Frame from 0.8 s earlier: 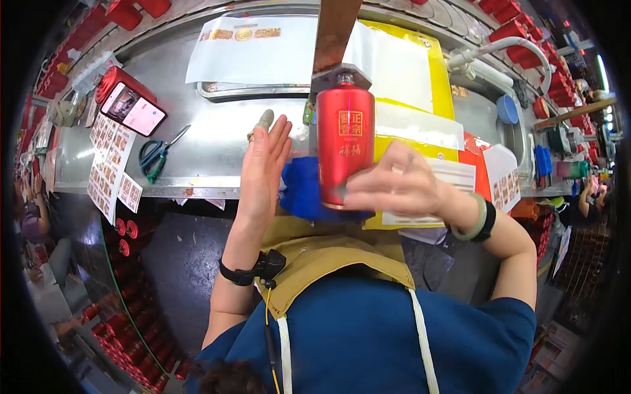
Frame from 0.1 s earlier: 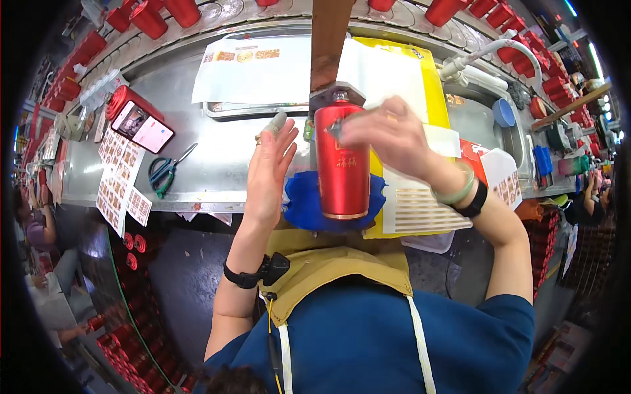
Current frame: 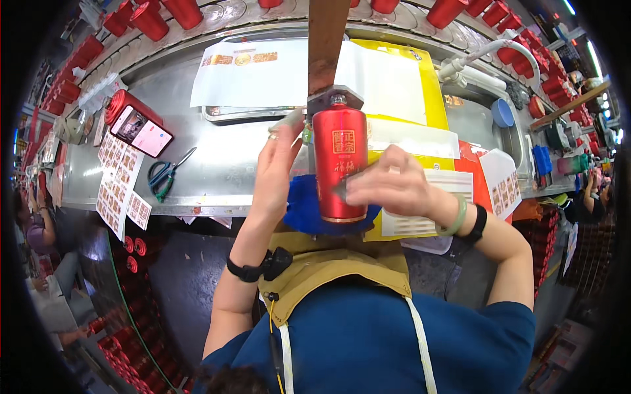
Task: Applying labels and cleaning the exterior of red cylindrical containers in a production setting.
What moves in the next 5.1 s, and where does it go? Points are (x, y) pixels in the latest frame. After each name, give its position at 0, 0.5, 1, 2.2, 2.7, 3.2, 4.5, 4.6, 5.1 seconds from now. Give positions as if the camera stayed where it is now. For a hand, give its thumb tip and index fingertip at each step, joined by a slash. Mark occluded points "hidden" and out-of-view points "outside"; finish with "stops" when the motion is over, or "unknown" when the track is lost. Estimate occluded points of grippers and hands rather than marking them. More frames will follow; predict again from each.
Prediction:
dark green flat scraper: (342, 189) (343, 196) (363, 159) hidden (380, 208) (363, 237) (400, 206) (393, 205) (391, 205)
left hand: (285, 127)/(297, 115) (337, 127)/(329, 109) (361, 222)/(337, 164) (331, 210)/(311, 169) (336, 215)/(309, 163) (321, 198)/(312, 165) (329, 214)/(315, 170) (325, 204)/(300, 155) (350, 207)/(318, 150)
right hand: (368, 190)/(356, 196) (371, 204)/(355, 209) (381, 168)/(370, 167) (348, 230)/(336, 228) (383, 208)/(383, 199) (379, 229)/(371, 229) (373, 201)/(378, 192) (368, 201)/(373, 193) (370, 199)/(369, 195)

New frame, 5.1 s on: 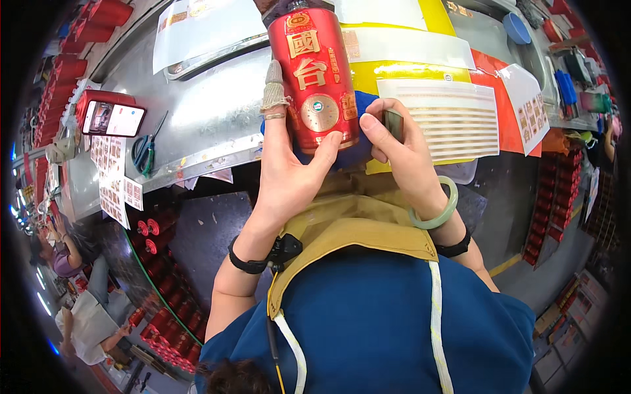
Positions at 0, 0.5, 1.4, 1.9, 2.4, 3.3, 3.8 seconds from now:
dark green flat scraper: (393, 125) (396, 124) (392, 79) (304, 73) (302, 97) (336, 178) hidden
left hand: (338, 133)/(285, 70) (347, 129)/(279, 71) (346, 156)/(262, 77) (341, 146)/(260, 80) (337, 147)/(278, 87) (333, 158)/(271, 77) (248, 25)/(283, 29)
right hand: (364, 119)/(364, 115) (366, 116)/(367, 110) (399, 80)/(395, 46) (334, 78)/(309, 74) (326, 94)/(304, 88) (381, 157)/(360, 146) (319, 147)/(335, 54)

